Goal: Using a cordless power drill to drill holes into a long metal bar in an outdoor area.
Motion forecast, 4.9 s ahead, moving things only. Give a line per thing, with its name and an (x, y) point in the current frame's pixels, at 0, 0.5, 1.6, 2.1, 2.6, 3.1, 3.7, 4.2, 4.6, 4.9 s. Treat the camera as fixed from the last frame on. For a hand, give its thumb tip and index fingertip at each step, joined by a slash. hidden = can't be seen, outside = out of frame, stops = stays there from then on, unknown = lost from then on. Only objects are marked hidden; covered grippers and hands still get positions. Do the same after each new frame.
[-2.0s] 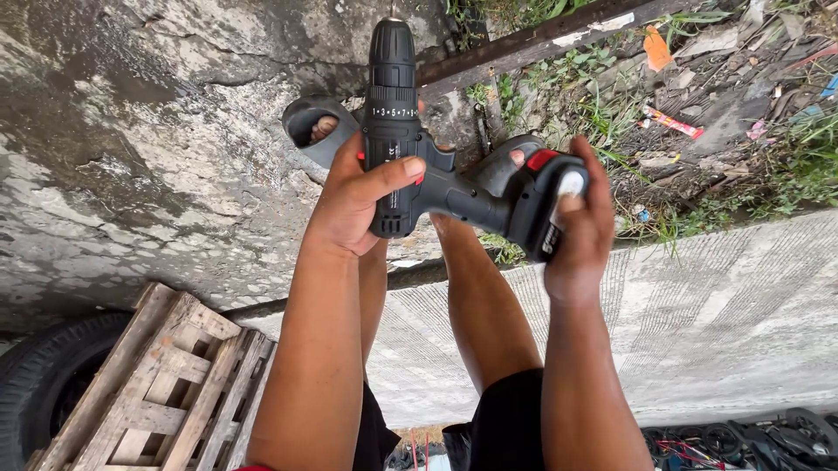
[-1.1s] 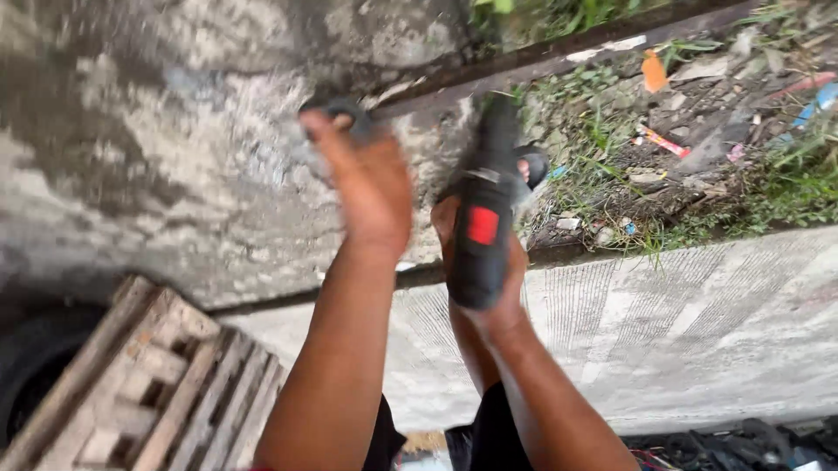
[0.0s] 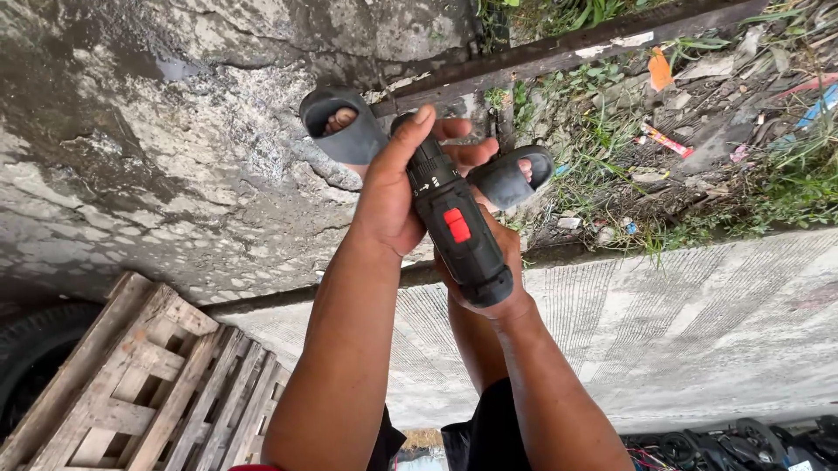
black cordless drill: (453, 220) (487, 220) (627, 203) (676, 241) (689, 205) (696, 243) (711, 251) (729, 226) (722, 205) (558, 174)
black and red drill battery pack: hidden (431, 308) (496, 241) (450, 198) (459, 186) (482, 190) (493, 193) (516, 216) (516, 214) (484, 255)
left hand: (421, 117)/(463, 134) (447, 177)/(455, 165) (491, 190)/(509, 178) (413, 149)/(438, 127) (423, 120)/(495, 118) (451, 135)/(501, 113) (452, 137)/(511, 121) (496, 158)/(538, 157) (492, 159)/(522, 146) (464, 136)/(479, 121)
right hand: (440, 249)/(444, 216) (470, 267)/(446, 243) (569, 234)/(561, 156) (626, 281)/(610, 192) (677, 250)/(645, 175) (612, 266)/(597, 214) (627, 269)/(596, 223) (662, 236)/(690, 166) (652, 226)/(638, 172) (522, 215)/(531, 186)

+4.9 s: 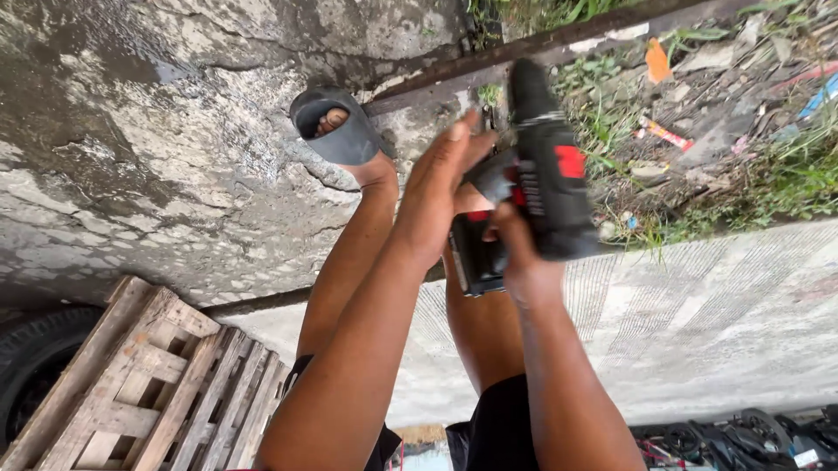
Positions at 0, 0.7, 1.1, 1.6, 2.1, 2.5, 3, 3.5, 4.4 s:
black cordless drill: (546, 170) (510, 169) (515, 158) (513, 153) (505, 152) (506, 154) (506, 151) (504, 151) (501, 140)
black and red drill battery pack: (474, 253) (481, 271) (483, 265) (486, 264) (491, 265) (493, 266) (493, 264) (496, 261) (489, 253)
left hand: (451, 134)/(467, 118) (508, 175)/(490, 144) (510, 171)/(487, 134) (507, 168)/(485, 135) (500, 167)/(483, 133) (502, 171)/(480, 135) (499, 172)/(480, 134) (497, 171)/(479, 133) (528, 171)/(471, 126)
right hand: (511, 211)/(519, 182) (482, 208)/(492, 194) (486, 190)/(499, 174) (484, 190)/(497, 174) (479, 195)/(499, 186) (480, 198)/(498, 190) (478, 198)/(500, 187) (478, 195)/(503, 181) (481, 186)/(495, 176)

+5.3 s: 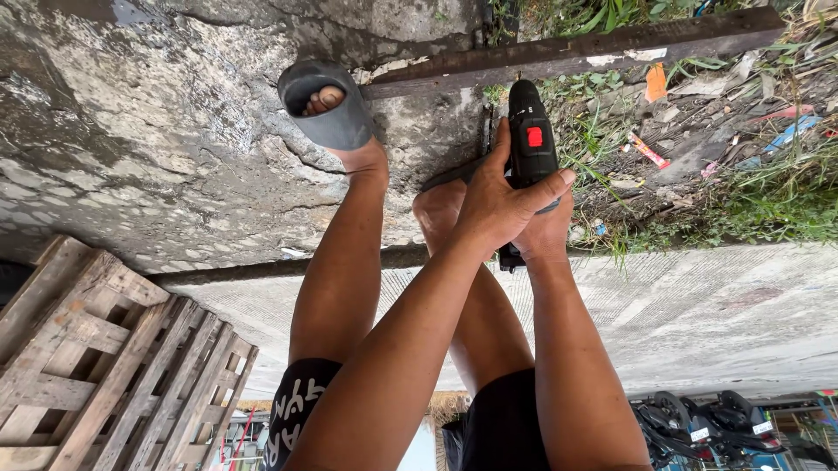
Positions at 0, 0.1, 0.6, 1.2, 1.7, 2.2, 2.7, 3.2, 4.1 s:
black cordless drill: (533, 144) (531, 143) (537, 144) (539, 141) (542, 142) (548, 138) stops
black and red drill battery pack: (511, 258) (510, 257) (514, 258) (516, 267) (516, 266) (502, 235) (505, 240) stops
left hand: (572, 178)/(506, 117) (571, 177)/(505, 118) (576, 180)/(507, 120) (580, 185)/(503, 118) (582, 184)/(505, 119) (478, 167)/(481, 166) (498, 200)/(509, 205) (499, 204)/(508, 212) (506, 200)/(514, 222)
right hand: (501, 182)/(517, 169) (498, 184)/(517, 173) (501, 187)/(523, 169) (547, 173)/(531, 173) (570, 175)/(531, 163) (512, 178)/(523, 148) (513, 172)/(519, 154) stops

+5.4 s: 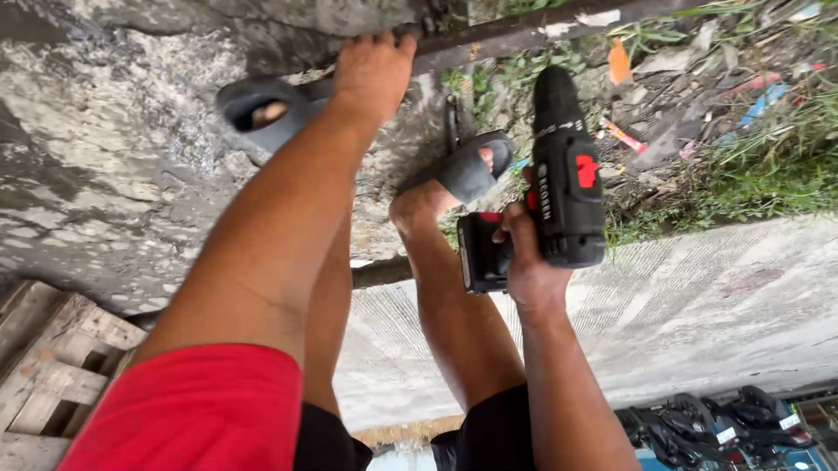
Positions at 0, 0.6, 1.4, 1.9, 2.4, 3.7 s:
black cordless drill: (566, 181) (681, 344) hidden hidden hidden hidden
black and red drill battery pack: (482, 253) (582, 326) hidden hidden hidden hidden
long dark brown metal bar: (491, 41) (438, 11) hidden hidden hidden hidden
left hand: (393, 69)/(401, 38) (381, 108)/(377, 42) unknown
right hand: (515, 212)/(533, 172) (608, 333)/(604, 329) unknown

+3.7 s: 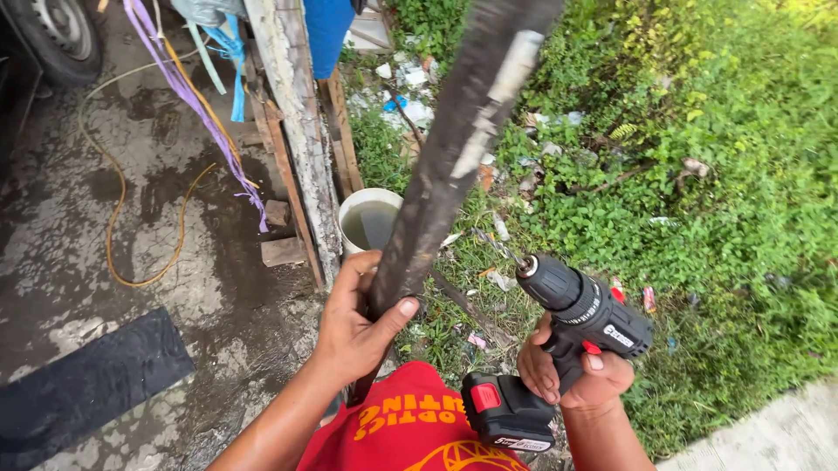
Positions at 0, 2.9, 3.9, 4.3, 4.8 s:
black cordless drill: (592, 321) hidden (489, 331) (471, 334) (458, 326)
black and red drill battery pack: (505, 413) hidden (455, 381) (448, 382) (445, 378)
long dark brown metal bar: (429, 209) (319, 239) (264, 247) (273, 252) (270, 253)
left hand: (414, 304)/(395, 262) (342, 277)/(320, 254) (302, 266)/(272, 241) (313, 270)/(285, 237) (310, 271)/(275, 238)

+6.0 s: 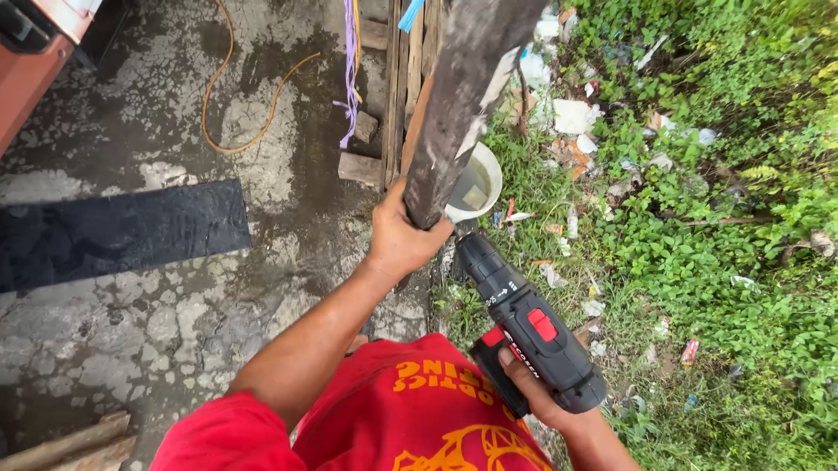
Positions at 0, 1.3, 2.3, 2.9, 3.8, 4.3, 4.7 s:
black cordless drill: (532, 324) (525, 322) (548, 332) (620, 389) (685, 455) (578, 465) (557, 420)
black and red drill battery pack: (496, 372) (496, 364) (528, 366) (551, 383) (604, 449) outside (520, 427)
long dark brown metal bar: (433, 183) (423, 189) (419, 174) (360, 183) (483, 241) (457, 348) (488, 352)
left hand: (448, 214)/(436, 187) (441, 217)/(425, 190) (429, 208)/(416, 192) (391, 232)/(386, 213) (457, 282)/(458, 251) (434, 359)/(443, 343) (472, 358)/(478, 345)
right hand: (505, 358)/(510, 341) (496, 350)/(504, 329) (532, 363)/(536, 330) (569, 395)/(572, 390) (632, 449)/(652, 415) outside/(558, 455) (536, 422)/(540, 412)

